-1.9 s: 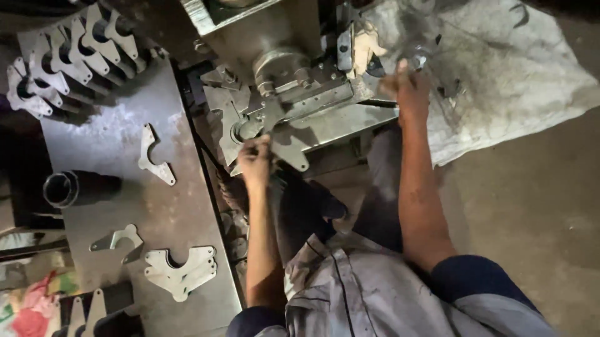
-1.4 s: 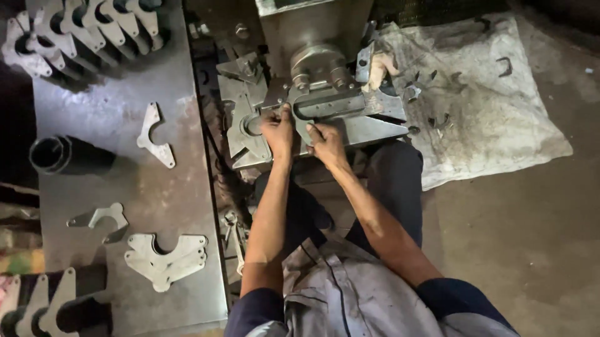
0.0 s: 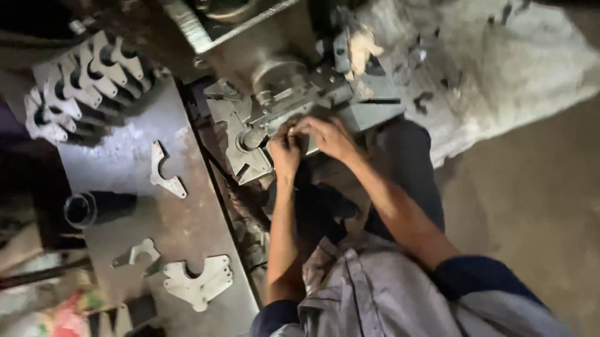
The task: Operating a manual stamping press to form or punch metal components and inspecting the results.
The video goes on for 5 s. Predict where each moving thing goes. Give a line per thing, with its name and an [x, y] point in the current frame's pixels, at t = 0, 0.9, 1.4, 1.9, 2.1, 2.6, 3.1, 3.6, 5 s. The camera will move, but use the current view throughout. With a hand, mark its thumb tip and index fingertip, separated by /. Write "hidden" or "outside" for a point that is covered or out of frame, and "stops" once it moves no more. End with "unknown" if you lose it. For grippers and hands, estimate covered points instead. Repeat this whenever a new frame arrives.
flat notched steel bracket: [298, 120] [289, 107] [299, 94] hidden hidden hidden hidden hidden hidden
flat notched steel bracket: [235, 148] [231, 147] [270, 137] [274, 126] [272, 121] [265, 118] [281, 133] [289, 136] [291, 120]
flat notched steel bracket: hidden hidden hidden [216, 167] [216, 167] [216, 167] [216, 167] [216, 167] [232, 180]
left hand: [293, 136]/[295, 125] [238, 154]/[231, 166] [258, 149]/[264, 158] [263, 120]/[267, 134] [264, 113]/[266, 126] [276, 156]/[273, 156] [281, 144]/[264, 128] [288, 146]/[289, 138] [236, 169]/[235, 179]
right hand: [310, 132]/[301, 131] [306, 125]/[299, 118] [320, 102]/[311, 90] [308, 127]/[306, 135] [289, 131]/[288, 139] [287, 129]/[287, 138] [307, 123]/[295, 136] [296, 147]/[291, 144] [313, 117]/[301, 110]

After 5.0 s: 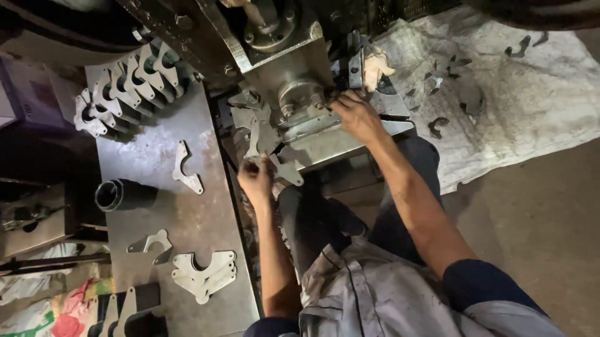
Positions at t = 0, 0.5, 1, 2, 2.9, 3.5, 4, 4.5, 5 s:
flat notched steel bracket: [264, 157] [289, 131] [286, 127] [298, 139] [317, 116] [318, 112] hidden hidden hidden
flat notched steel bracket: hidden [244, 155] [244, 155] [244, 155] [261, 150] [260, 158] [282, 143] [283, 147] [271, 146]
left hand: [264, 153]/[262, 163] [289, 121]/[291, 132] [292, 130]/[293, 139] [290, 134]/[290, 132] [256, 158]/[240, 167] [258, 158]/[252, 163] [284, 132]/[283, 141] [286, 129]/[287, 140] [301, 173]/[291, 166]
right hand: [344, 109]/[334, 100] [330, 127]/[326, 136] [314, 128]/[311, 135] [332, 130]/[320, 125] [325, 134]/[318, 134] [331, 114]/[328, 102] [364, 114]/[355, 118] [306, 146]/[305, 151] [303, 144]/[301, 148]

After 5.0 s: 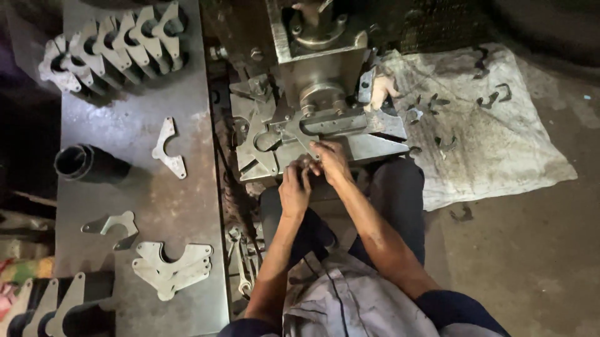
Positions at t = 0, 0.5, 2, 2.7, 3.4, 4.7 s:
flat notched steel bracket: [296, 130] [323, 137] [329, 133] hidden hidden hidden
flat notched steel bracket: [248, 148] [248, 148] [248, 155] [250, 143] [258, 140] [301, 135]
left hand: [305, 169]/[298, 160] [294, 138]/[296, 134] [246, 160]/[231, 173] [239, 152]/[233, 154] [260, 149]/[234, 147] [307, 154]/[302, 149]
right hand: [314, 140]/[311, 145] [346, 140]/[335, 133] [329, 141]/[333, 124] [355, 139]/[346, 142] [283, 173]/[282, 171] [319, 145]/[317, 151]

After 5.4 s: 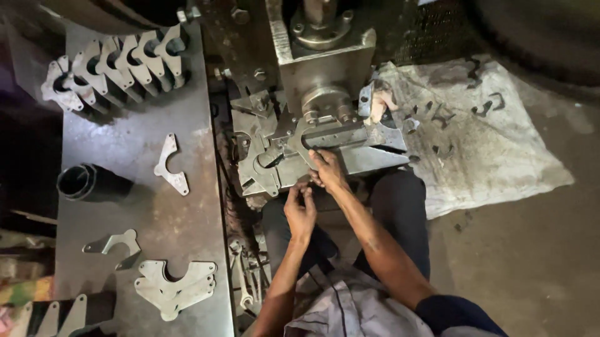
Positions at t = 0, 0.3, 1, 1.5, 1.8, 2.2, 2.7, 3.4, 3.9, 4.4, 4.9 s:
flat notched steel bracket: [297, 142] [292, 141] [310, 155] [318, 142] [318, 144] [325, 147] [372, 128] hidden hidden hidden hidden
flat notched steel bracket: [249, 166] [249, 166] [249, 166] [249, 166] [256, 176] [258, 172] [298, 159] [296, 151] [290, 149] [308, 151] [304, 150]
left hand: [308, 189]/[305, 183] [306, 185]/[302, 175] [295, 151]/[296, 149] [306, 190]/[310, 189] [259, 188]/[241, 182] [252, 173]/[238, 180] [288, 163]/[287, 171] [291, 148]/[291, 159] [298, 189]/[291, 182] [289, 156]/[291, 149] [293, 185]/[298, 183]
right hand: [310, 151]/[309, 157] [309, 149]/[306, 151] [342, 157]/[327, 148] [327, 166]/[323, 164] [325, 169]/[324, 166] [325, 163]/[330, 143] [377, 128]/[372, 126] [309, 162]/[307, 169] [307, 162]/[306, 167] [333, 154]/[324, 151] [318, 167]/[311, 164]

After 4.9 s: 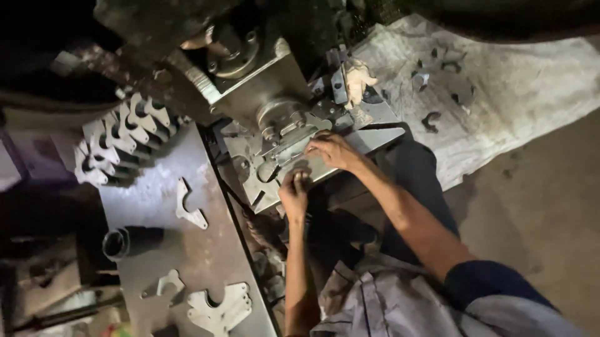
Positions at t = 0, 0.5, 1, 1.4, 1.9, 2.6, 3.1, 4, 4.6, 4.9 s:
flat notched steel bracket: [298, 137] [301, 136] [328, 110] hidden hidden hidden hidden hidden hidden hidden
flat notched steel bracket: [252, 178] [258, 173] [265, 175] [287, 151] [285, 146] [305, 149] [303, 154] [304, 140] [307, 136] [359, 113]
flat notched steel bracket: hidden hidden hidden [245, 184] [245, 184] [245, 184] [245, 184] [256, 167] [256, 190] [271, 173]
left hand: [299, 173]/[303, 170] [261, 183]/[244, 186] [263, 178]/[260, 184] [281, 147]/[284, 157] [299, 181]/[294, 179] [299, 162]/[290, 145] [299, 164]/[299, 159] [254, 175]/[247, 183] [252, 190]/[253, 195] [266, 177]/[267, 183]
right hand: [316, 149]/[308, 149] [314, 150]/[308, 137] [345, 113]/[339, 107] [307, 160]/[305, 165] [308, 153]/[307, 159] [322, 143]/[316, 149] [314, 170]/[310, 167] [315, 149]/[308, 141] [322, 131]/[318, 127] [390, 92]/[377, 94]

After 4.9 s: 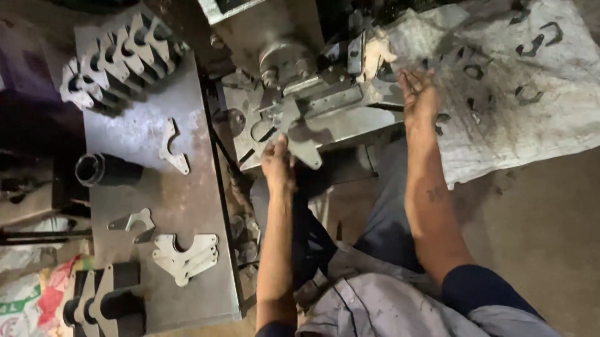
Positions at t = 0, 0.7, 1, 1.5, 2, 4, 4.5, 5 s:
flat notched steel bracket: [289, 134] [284, 120] [280, 122] [287, 127] [292, 127] hidden hidden hidden
flat notched steel bracket: [246, 137] [246, 137] [246, 137] [246, 137] [246, 137] [292, 116] [288, 109] [296, 113]
left hand: [281, 140]/[281, 147] [282, 128]/[284, 134] [280, 138]/[278, 140] [292, 143]/[279, 128] [289, 128]/[291, 121] [288, 110]/[284, 118] [290, 127]/[286, 128] [290, 137]/[280, 126]
right hand: [425, 73]/[411, 73] [310, 135]/[309, 142] [310, 136]/[309, 144] [324, 123]/[303, 141] [314, 143]/[308, 147] [328, 121]/[321, 130] [311, 119]/[308, 130] [314, 109]/[302, 127]

